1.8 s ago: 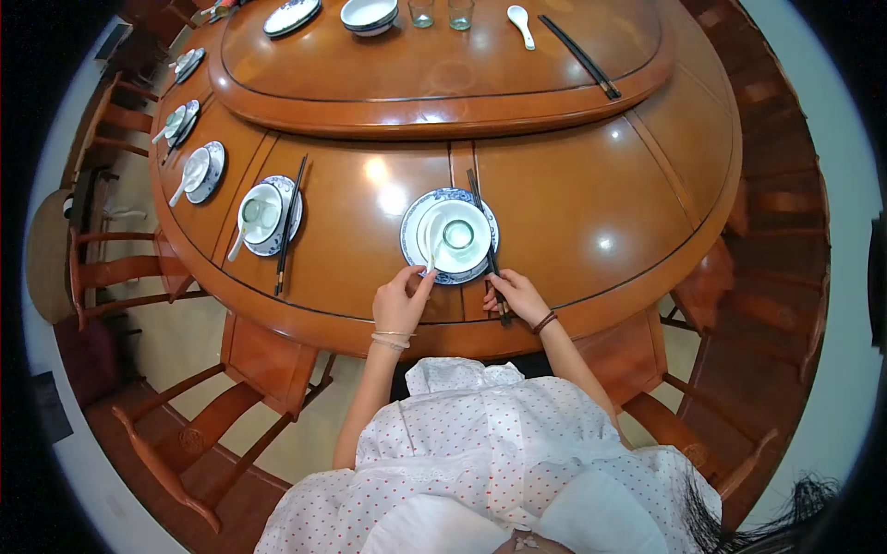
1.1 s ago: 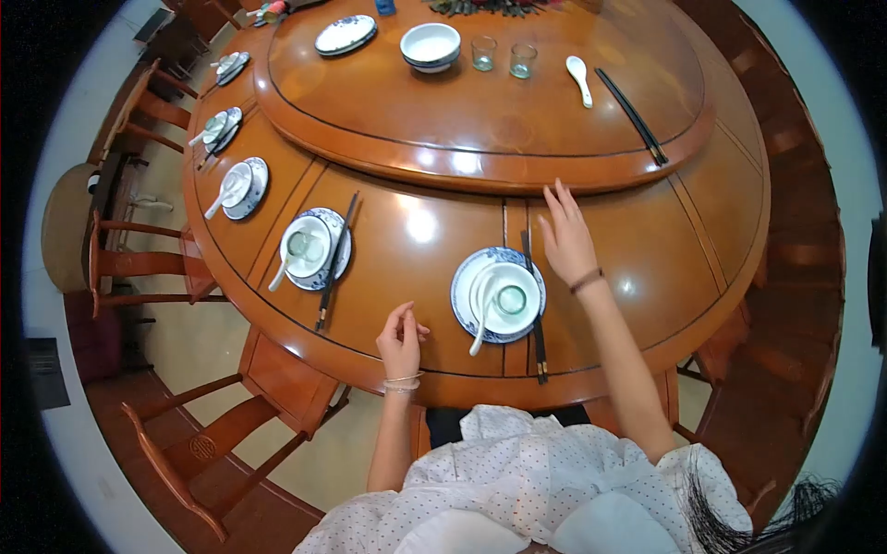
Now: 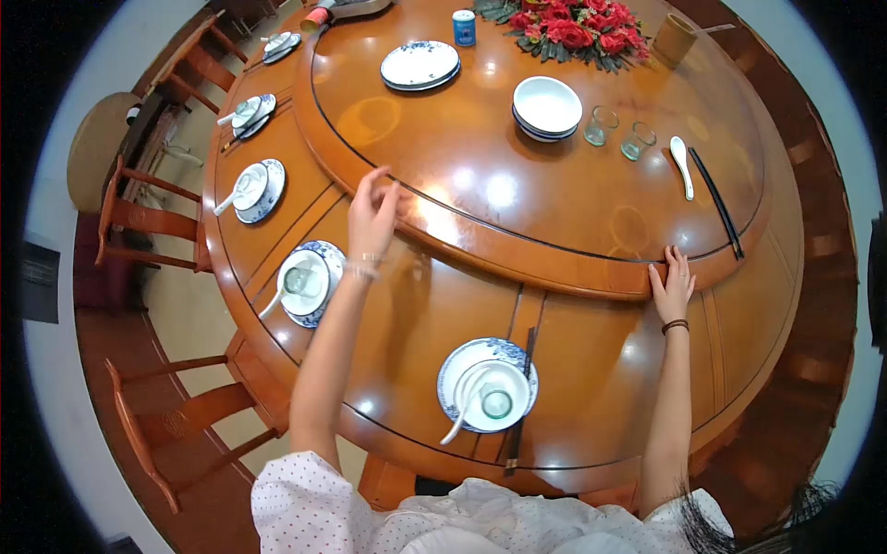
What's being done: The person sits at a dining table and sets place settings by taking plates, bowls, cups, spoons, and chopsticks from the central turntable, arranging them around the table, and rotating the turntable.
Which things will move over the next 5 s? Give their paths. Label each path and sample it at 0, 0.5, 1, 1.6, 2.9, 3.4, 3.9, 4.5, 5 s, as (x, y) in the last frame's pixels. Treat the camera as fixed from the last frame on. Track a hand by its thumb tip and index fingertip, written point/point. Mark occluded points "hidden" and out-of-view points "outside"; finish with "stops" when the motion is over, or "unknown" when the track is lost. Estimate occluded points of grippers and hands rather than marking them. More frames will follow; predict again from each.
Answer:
round wooden turntable: (541, 125) (562, 151) stops
blue floral plate: (420, 62) (420, 62) (484, 93) (520, 112) (628, 396) stops
white bowl with blue rim: (547, 105) (547, 105) (547, 105) (547, 105) (547, 105) (547, 105) (543, 106) (571, 144) (614, 404)
left hand: (396, 185)/(390, 171) (450, 104)/(447, 118) (469, 108)/(465, 120) (493, 130)/(491, 135) (605, 422)/(586, 401) (638, 332)/(626, 304) (630, 142)/(615, 142) (660, 190)/(647, 179) (637, 417)/(607, 412)
right hand: (652, 267)/(668, 247) (623, 256)/(639, 225) (659, 253)/(669, 227) (675, 247)/(683, 231) (660, 392)/(662, 377) (693, 340)/(694, 328) (690, 252)/(687, 238) (699, 259)/(695, 242) (668, 387)/(663, 358)

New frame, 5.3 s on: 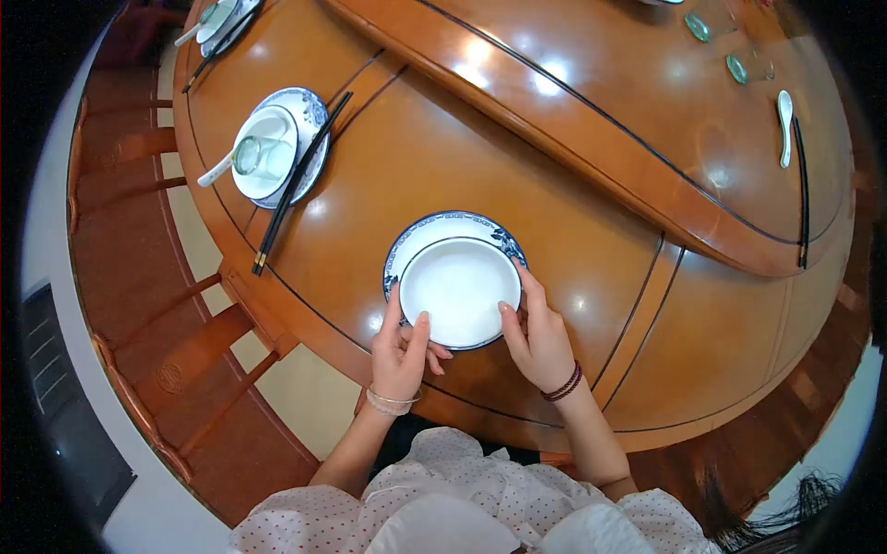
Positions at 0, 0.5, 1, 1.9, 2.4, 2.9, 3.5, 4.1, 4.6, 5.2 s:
small clear glass: (707, 22) (707, 22) (707, 22) (694, 129) (464, 323) (445, 310) (440, 305) stops
white ceramic spoon: (786, 123) (786, 123) (786, 123) (786, 123) (786, 123) (786, 123) (786, 123) (786, 123) (794, 127) (825, 139)
left hand: (423, 318)/(398, 282) (424, 322)/(395, 286) (637, 161)/(639, 84) (716, 156)/(721, 97) (446, 343)/(441, 291) (429, 321)/(433, 273) (434, 313)/(430, 266) (809, 188)/(795, 150) (804, 163)/(789, 146) (828, 182)/(823, 162)
right hand: (501, 310)/(519, 263) (501, 312)/(521, 264) (703, 157)/(728, 133) (696, 203)/(745, 150) (470, 351)/(466, 296) (441, 339)/(439, 293) (662, 281)/(706, 249) (812, 234)/(824, 234) (817, 240)/(817, 245) (811, 235)/(816, 244)

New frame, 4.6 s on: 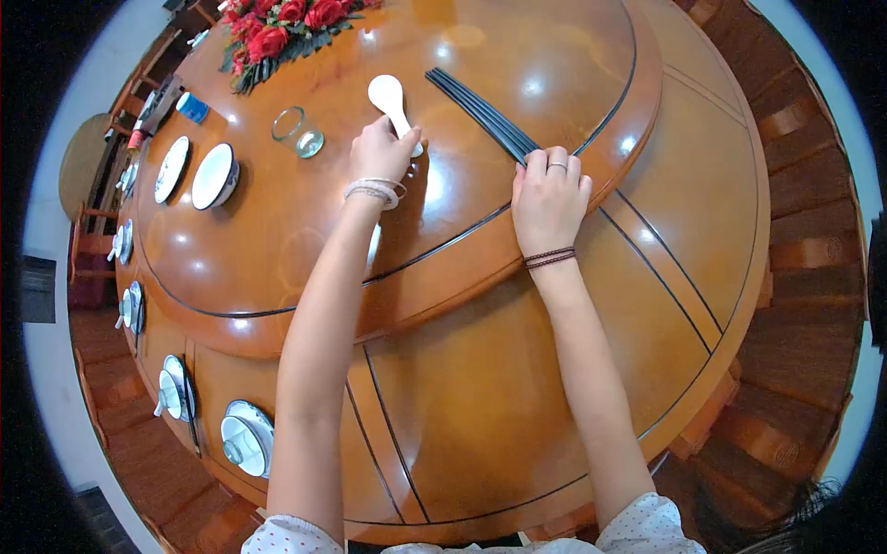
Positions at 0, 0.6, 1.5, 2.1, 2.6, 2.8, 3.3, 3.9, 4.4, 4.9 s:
white ceramic spoon: (394, 109) (370, 91) (273, 437) (233, 479) (221, 460) (221, 459) (224, 456) stops
pair of black chopsticks: (488, 120) (471, 130) (348, 271) (286, 426) (285, 433) (286, 440) (287, 441) (289, 445) (290, 445) (282, 448)
left hand: (418, 127)/(401, 134) (390, 127)/(391, 111) (292, 483)/(275, 450) (252, 505)/(236, 486) (235, 486)/(222, 469) (234, 483)/(220, 466) (235, 482)/(224, 465) (235, 478)/(226, 463) (242, 477)/(228, 460) (206, 466)/(198, 454)
right hand: (526, 165)/(534, 168) (509, 172)/(530, 170) (346, 380)/(350, 367) (294, 481)/(297, 473) (287, 484)/(292, 484) (281, 485)/(290, 487) (279, 485)/(284, 485) (274, 485)/(281, 487) (278, 486)/(285, 489) (274, 485)/(293, 492)

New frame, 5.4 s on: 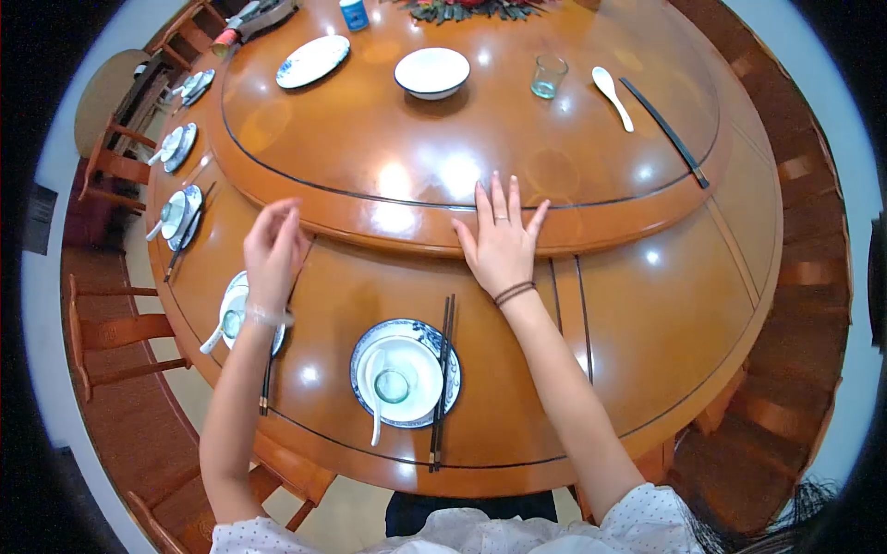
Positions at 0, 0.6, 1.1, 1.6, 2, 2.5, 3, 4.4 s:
blue floral plate: (313, 61) (313, 61) (340, 71) (394, 134) (592, 318) (589, 358) (563, 366) (579, 335)
white bowl with blue rim: (431, 73) (431, 73) (498, 80) (531, 103) (594, 135) (618, 308) (584, 364) (577, 353)
left hand: (293, 215)/(297, 209) (300, 102)/(304, 112) (332, 99)/(333, 97) (370, 169)/(357, 162) (520, 365)/(482, 346) (577, 394)/(550, 387) (557, 400)/(529, 395) (553, 426)/(514, 422)
right hand: (460, 222)/(485, 185) (519, 225)/(536, 185) (510, 79)/(521, 96) (552, 126)/(545, 124) (605, 156)/(595, 151) (641, 313)/(627, 301) (605, 359)/(590, 343) (627, 209)/(632, 180)

